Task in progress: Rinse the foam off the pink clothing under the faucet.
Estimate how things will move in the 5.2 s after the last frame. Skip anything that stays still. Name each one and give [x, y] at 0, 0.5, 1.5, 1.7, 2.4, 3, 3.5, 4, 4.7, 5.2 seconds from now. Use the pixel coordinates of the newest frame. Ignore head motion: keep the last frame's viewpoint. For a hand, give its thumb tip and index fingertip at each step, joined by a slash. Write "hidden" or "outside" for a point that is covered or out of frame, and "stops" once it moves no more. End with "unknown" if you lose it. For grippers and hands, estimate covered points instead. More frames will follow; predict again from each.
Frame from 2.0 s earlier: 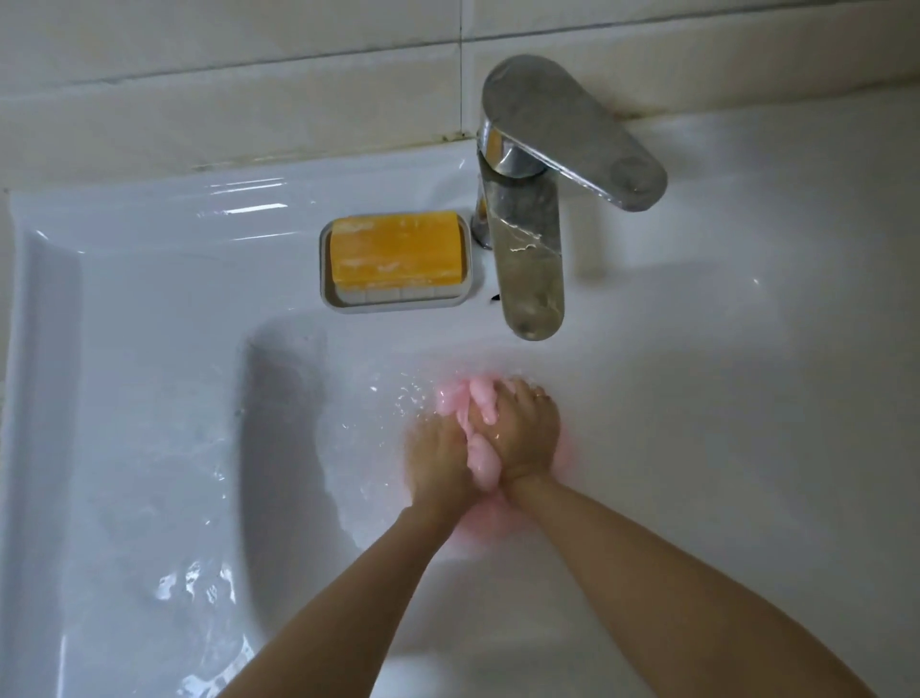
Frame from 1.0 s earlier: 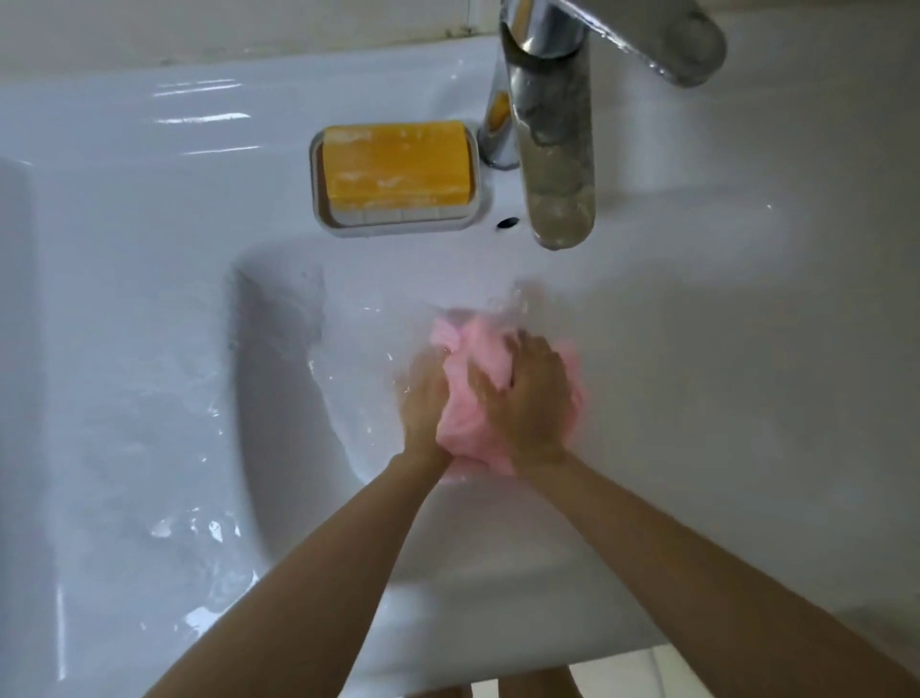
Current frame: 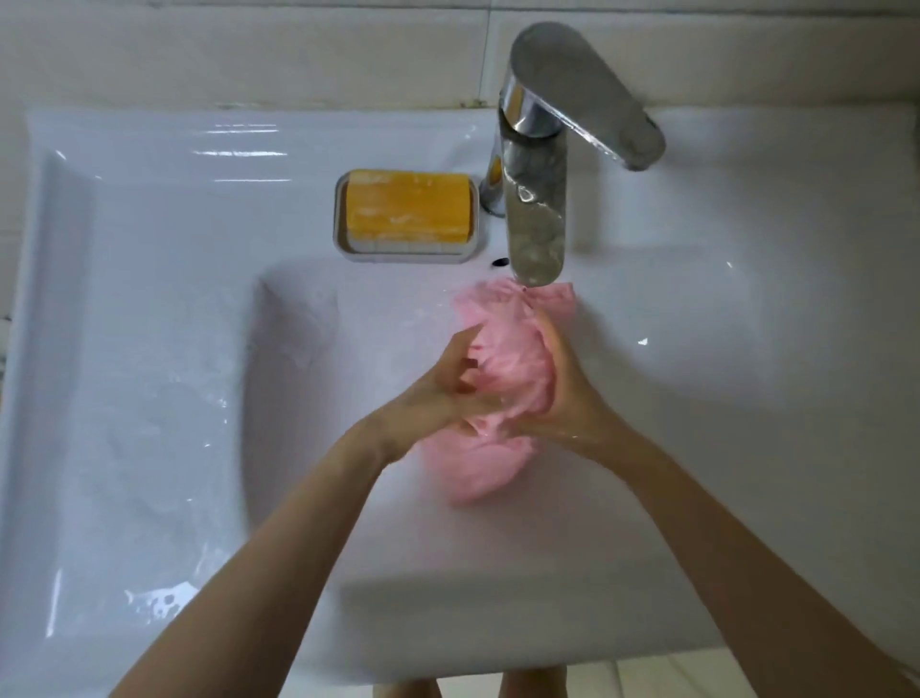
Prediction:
pink garment: [500, 381] [494, 399] [461, 391] [476, 361] [498, 404] [493, 385] [495, 417] [491, 429] [481, 407] [496, 417]
left hand: [517, 400]/[502, 336] [369, 354]/[376, 359] [394, 359]/[419, 365] [431, 341]/[460, 392] [506, 424]/[467, 381] [486, 381]/[471, 345] [485, 436]/[460, 353] [502, 427]/[464, 376] [477, 357]/[472, 357] [476, 460]/[466, 368]
right hand: [494, 427]/[523, 316] [588, 382]/[580, 353] [480, 373]/[474, 357] [512, 371]/[512, 325] [476, 429]/[495, 380] [498, 340]/[501, 333] [489, 370]/[506, 335] [503, 401]/[508, 364] [496, 329]/[500, 361] [473, 410]/[489, 356]

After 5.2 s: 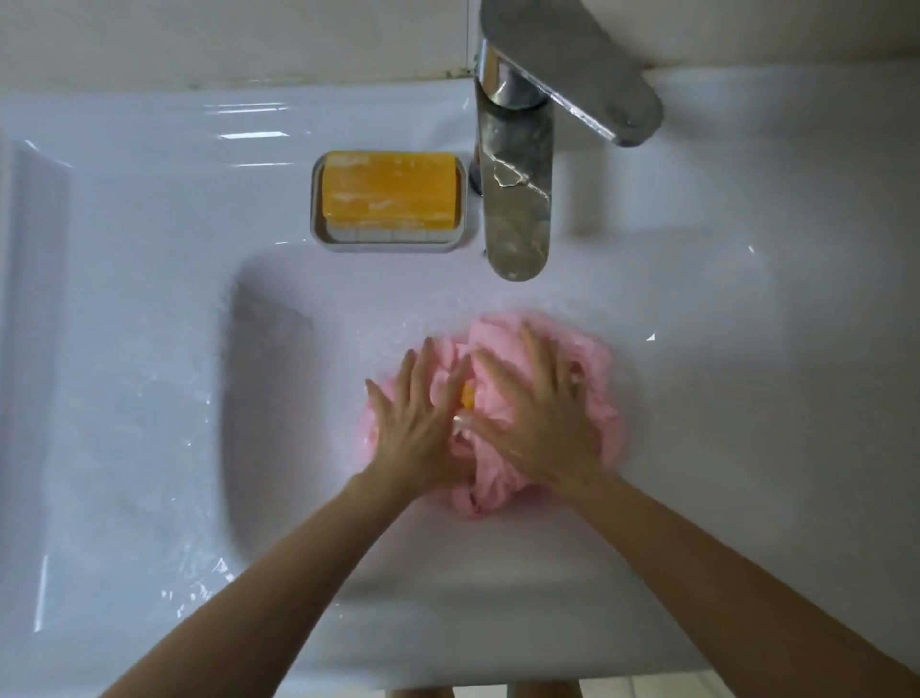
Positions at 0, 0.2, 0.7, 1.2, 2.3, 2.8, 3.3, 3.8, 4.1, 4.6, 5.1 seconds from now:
pink garment: [492, 413] [480, 416] [482, 403] [491, 421] [484, 383] [492, 428] [493, 407] [485, 389] [485, 417] [508, 438] [477, 429]
left hand: [471, 456]/[462, 361] [466, 432]/[444, 376] [471, 373]/[462, 361] [461, 404]/[401, 333] [437, 328]/[437, 325] [501, 446]/[468, 390] [494, 388]/[476, 379] [476, 374]/[467, 312] [432, 360]/[388, 340] [469, 335]/[465, 356] [465, 415]/[455, 381]
right hand: [466, 407]/[485, 349] [467, 401]/[485, 372] [485, 335]/[492, 362] [539, 366]/[569, 326] [534, 366]/[555, 292] [481, 434]/[494, 375] [511, 342]/[518, 370] [506, 404]/[515, 342] [569, 346]/[602, 316] [539, 339]/[537, 391] [468, 406]/[480, 387]

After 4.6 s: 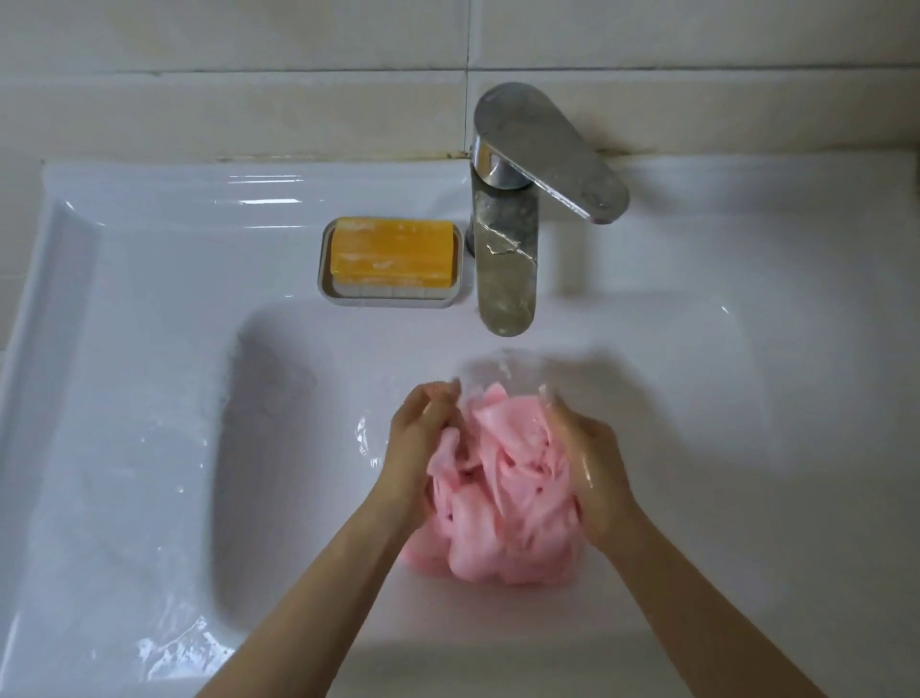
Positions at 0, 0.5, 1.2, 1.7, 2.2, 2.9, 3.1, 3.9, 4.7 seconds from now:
pink garment: [499, 489] [470, 476] [474, 450] [466, 477] [465, 469] [391, 499] [388, 502] [369, 553] [383, 531]
left hand: [463, 386]/[458, 407] [458, 466]/[449, 431] [434, 365]/[436, 383] [466, 511]/[445, 471] [470, 448]/[466, 446] [392, 456]/[361, 428] [386, 460]/[358, 447] [394, 622]/[369, 482] [356, 529]/[352, 489]
right hand: [529, 391]/[529, 442] [461, 456]/[473, 438] [528, 365]/[485, 402] [463, 504]/[481, 450] [479, 429]/[491, 409] [418, 456]/[473, 444] [428, 456]/[449, 452] [397, 536]/[427, 491] [404, 474]/[416, 486]

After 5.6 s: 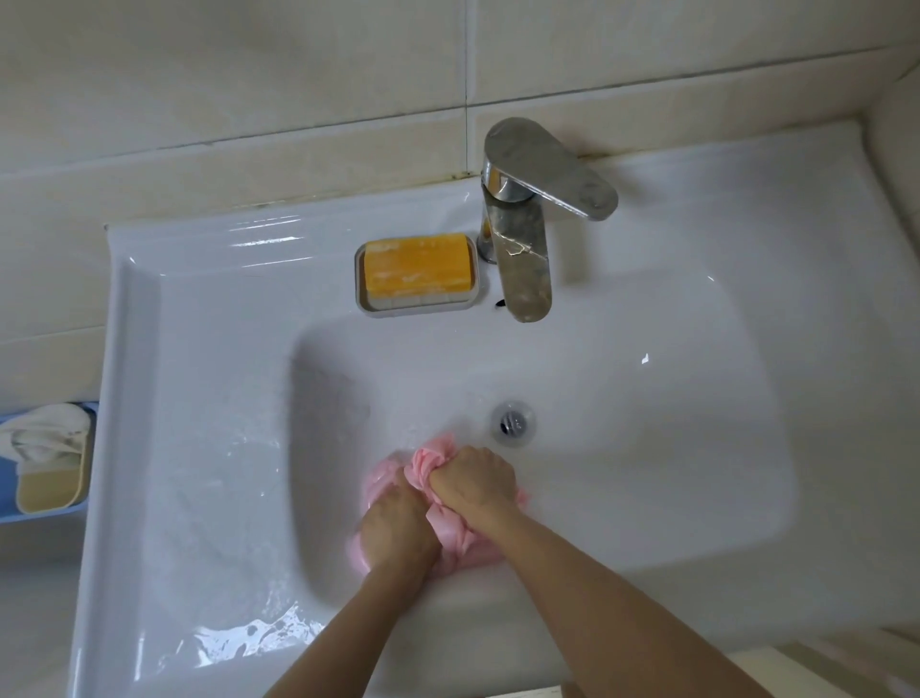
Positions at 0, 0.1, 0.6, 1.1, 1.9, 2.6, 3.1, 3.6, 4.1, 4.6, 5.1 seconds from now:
pink garment: [436, 511] [435, 511] [436, 506] [445, 510] [428, 515] [440, 497] [453, 483] [449, 496] [508, 445] [507, 418] [516, 465]
chrome faucet lever: [549, 168] [549, 168] [549, 168] [549, 168] [549, 168] [559, 175] [530, 145] stops
left hand: [428, 524]/[405, 481] [427, 508]/[410, 478] [419, 495]/[419, 495] [438, 499]/[423, 495] [493, 468]/[482, 459] [533, 204]/[554, 132] [479, 531]/[473, 465] [460, 534]/[430, 424] [525, 443]/[497, 385] [504, 522]/[484, 428] [492, 409]/[482, 419]
right hand: [437, 451]/[456, 473] [438, 449]/[457, 473] [435, 442]/[452, 467] [465, 459]/[529, 422] [472, 463]/[532, 413] [535, 419]/[539, 401] [616, 211]/[582, 197] [497, 522]/[496, 482] [533, 437]/[550, 375] [531, 465]/[526, 400] [516, 413]/[517, 411]

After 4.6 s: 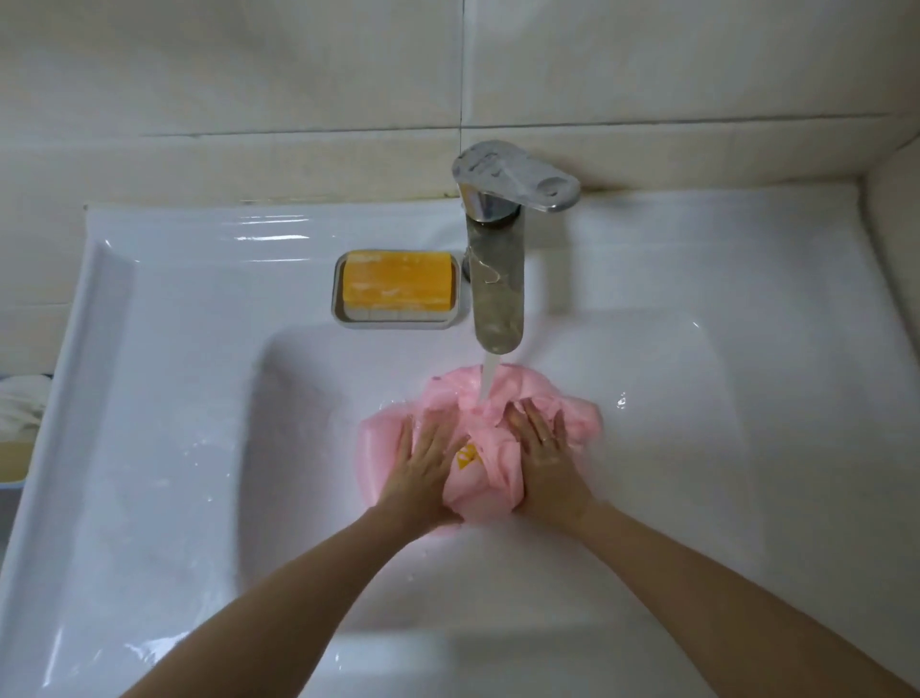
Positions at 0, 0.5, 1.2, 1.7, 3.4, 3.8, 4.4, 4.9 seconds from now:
pink garment: [479, 443] [478, 496] [457, 464] [455, 449] [471, 518] [478, 491] [473, 482] [478, 441]
left hand: [463, 551]/[455, 450] [460, 435]/[451, 442] [463, 449]/[459, 478] [474, 397]/[470, 403] [467, 486]/[474, 462] [481, 466]/[471, 444] [461, 455]/[454, 442] [451, 426]/[457, 428]
right hand: [498, 495]/[501, 426] [486, 440]/[489, 438] [461, 442]/[481, 419] [479, 378]/[488, 393] [490, 458]/[481, 438] [471, 434]/[485, 423] [458, 467]/[466, 479] [527, 372]/[529, 374]

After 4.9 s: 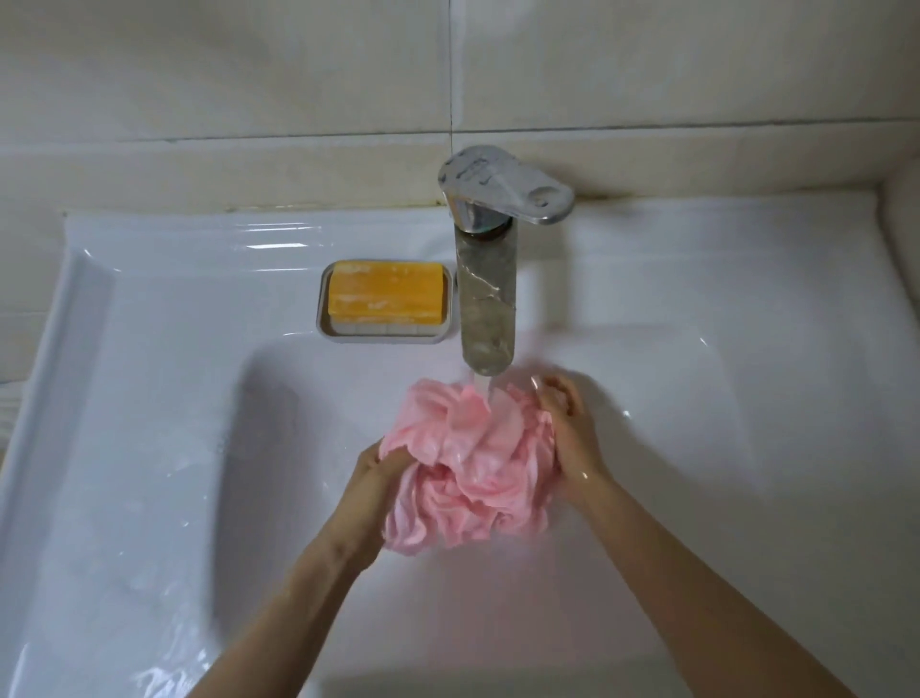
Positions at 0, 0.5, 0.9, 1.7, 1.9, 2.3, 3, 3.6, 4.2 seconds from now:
pink garment: [469, 463] [475, 489] [471, 500] [480, 498] [481, 518] [469, 494] [477, 500] [473, 514] [461, 480]
left hand: [438, 449]/[446, 449] [456, 446]/[412, 393] [463, 484]/[457, 465] [466, 493]/[450, 434] [487, 536]/[454, 478] [448, 481]/[449, 459] [440, 415]/[432, 444] [494, 504]/[460, 444] [481, 425]/[464, 425]
right hand: [524, 388]/[526, 390] [539, 428]/[556, 393] [477, 457]/[488, 454] [464, 454]/[485, 404] [453, 486]/[464, 452] [490, 431]/[488, 443] [486, 445]/[515, 410] [470, 475]/[484, 445] [478, 405]/[489, 421]

